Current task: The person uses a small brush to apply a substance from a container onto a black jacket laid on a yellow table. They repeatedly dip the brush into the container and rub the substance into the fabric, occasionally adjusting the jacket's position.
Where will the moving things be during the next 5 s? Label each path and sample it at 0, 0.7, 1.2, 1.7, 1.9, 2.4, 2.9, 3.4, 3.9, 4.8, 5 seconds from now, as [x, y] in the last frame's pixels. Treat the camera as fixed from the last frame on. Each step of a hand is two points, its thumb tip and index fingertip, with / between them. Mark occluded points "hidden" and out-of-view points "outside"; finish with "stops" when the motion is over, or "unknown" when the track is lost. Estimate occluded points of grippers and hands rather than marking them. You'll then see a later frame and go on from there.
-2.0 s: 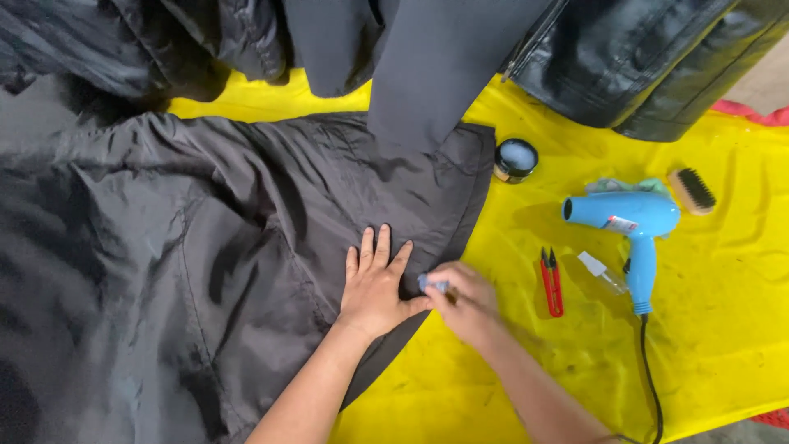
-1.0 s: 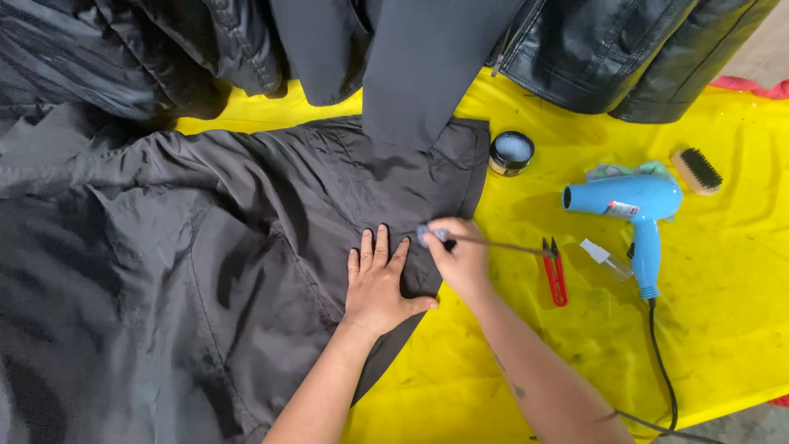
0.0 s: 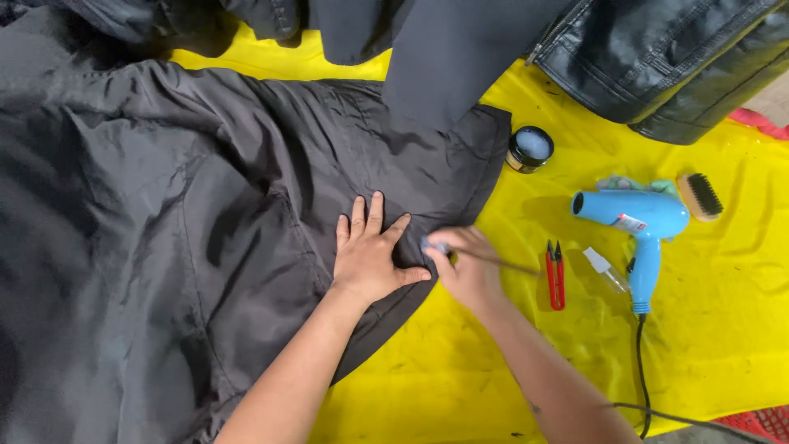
thin brown brush with blue tip: [472, 255] [439, 239] [451, 252] [457, 270] [442, 217] [509, 243] [492, 246] [484, 226] [500, 221] [494, 233] [493, 210]
left hand: [431, 277]/[406, 217] [428, 277]/[406, 217] [433, 283]/[407, 218] [433, 283]/[406, 217] [433, 284]/[404, 216] [425, 260]/[404, 215] [405, 246]/[404, 220] [404, 248]/[403, 229] [405, 250]/[405, 227] [417, 265]/[407, 226] [417, 264]/[406, 226]
right hand: [426, 249]/[431, 240] [404, 242]/[407, 234] [414, 248]/[419, 239] [421, 257]/[426, 249] [409, 225]/[415, 215] [462, 237]/[468, 229] [443, 247]/[451, 238] [442, 233]/[449, 226] [456, 227]/[463, 220] [449, 230]/[459, 220] [462, 209]/[472, 202]

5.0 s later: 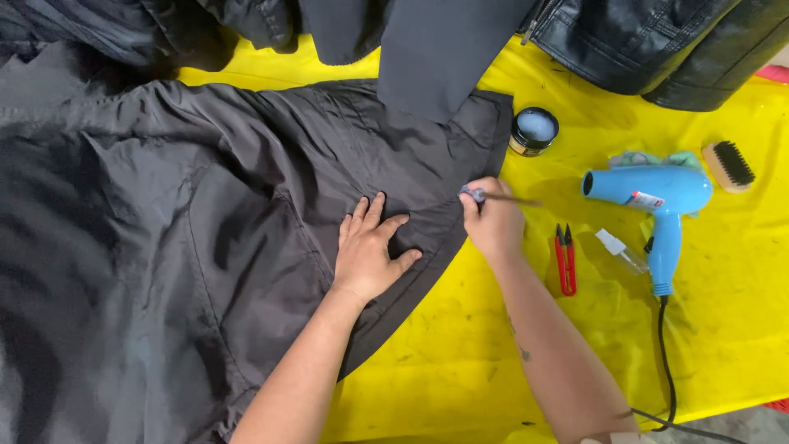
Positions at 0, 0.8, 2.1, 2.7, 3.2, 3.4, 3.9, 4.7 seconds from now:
thin brown brush with blue tip: [496, 197] [465, 247] [500, 202] [508, 186] [495, 205] [502, 211] [481, 200] [483, 217]
right hand: [464, 199]/[473, 191] [446, 240]/[459, 230] [450, 206]/[464, 198] [458, 194]/[471, 188] [449, 207]/[463, 197] [452, 206]/[465, 198] [448, 199]/[460, 190] [434, 218]/[447, 210]

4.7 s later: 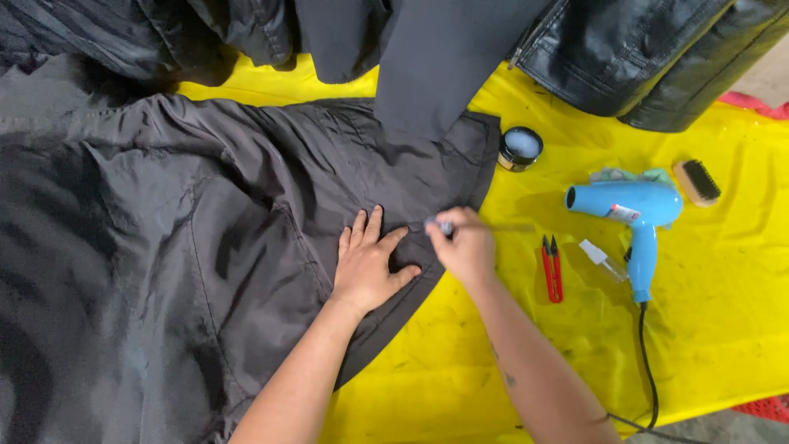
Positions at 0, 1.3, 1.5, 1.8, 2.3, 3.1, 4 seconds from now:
thin brown brush with blue tip: [473, 227] [478, 231] [452, 259] [477, 233] [473, 223] [523, 228] [424, 267]
black fabric jacket: [211, 249] [211, 249] [211, 249] [211, 249] [165, 251] [190, 251] [219, 229]
left hand: [418, 272]/[405, 232] [420, 273]/[402, 226] [422, 275]/[399, 223] [423, 275]/[405, 228] [384, 265]/[374, 222] [393, 249]/[388, 225] [396, 274]/[388, 236]
right hand: [427, 228]/[440, 220] [433, 221]/[441, 208] [412, 242]/[412, 234] [441, 225]/[441, 215] [435, 257]/[431, 247] [467, 218]/[472, 213] [412, 267]/[413, 260]

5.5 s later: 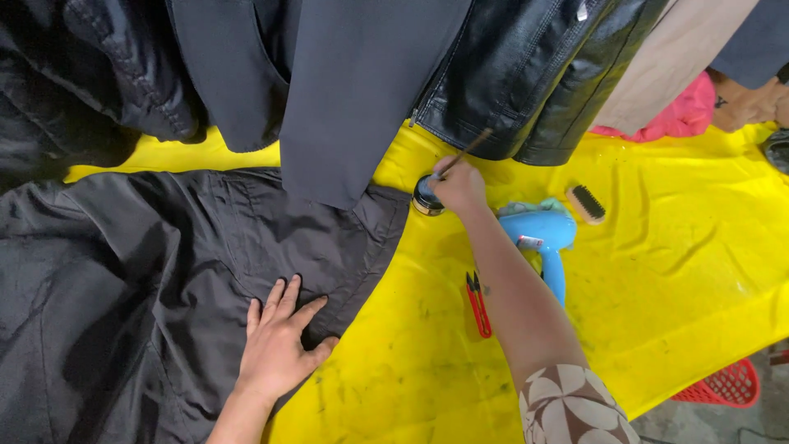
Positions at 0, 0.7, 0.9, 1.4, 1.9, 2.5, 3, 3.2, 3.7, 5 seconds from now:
thin brown brush with blue tip: [456, 158] [454, 169] [447, 169] [451, 172] [386, 266] [393, 293] [377, 327] [402, 284] [380, 290] [379, 243]
right hand: [431, 181]/[436, 171] [428, 182]/[435, 174] [425, 187]/[434, 175] [428, 177]/[434, 171] [351, 294]/[356, 289] [371, 270]/[375, 263] [348, 316]/[342, 319] [368, 273]/[368, 268] [360, 279]/[357, 272] [368, 258]/[366, 253]

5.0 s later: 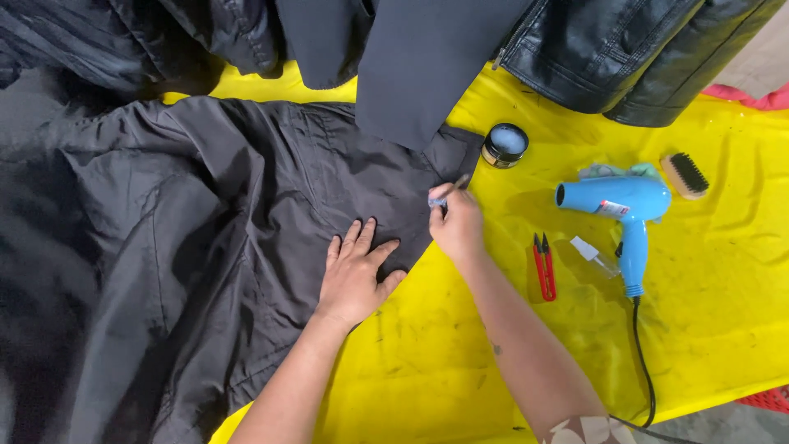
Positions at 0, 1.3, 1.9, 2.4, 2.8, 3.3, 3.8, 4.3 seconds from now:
thin brown brush with blue tip: [449, 192] [415, 257] [444, 227] [446, 230] [455, 208] [459, 199] [446, 232] [442, 248]
right hand: [436, 207]/[434, 202] [400, 258]/[405, 250] [410, 254]/[411, 242] [407, 258]/[411, 247] [422, 223]/[428, 213] [432, 212]/[437, 205] [405, 248]/[419, 247] [401, 265]/[406, 254]

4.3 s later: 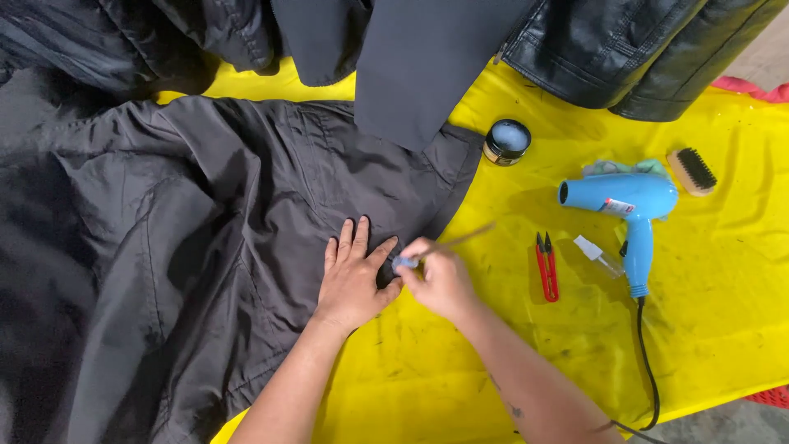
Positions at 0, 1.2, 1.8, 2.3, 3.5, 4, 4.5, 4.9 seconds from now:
thin brown brush with blue tip: [440, 248] [444, 245] [444, 247] [462, 235] [462, 244] [470, 248] [471, 237] [472, 232]
right hand: [398, 266]/[403, 255] [400, 259]/[408, 249] [401, 260]/[405, 251] [415, 244]/[422, 235] [411, 264]/[413, 250] [411, 262]/[419, 247] [419, 234]/[430, 227] [424, 227]/[436, 222]

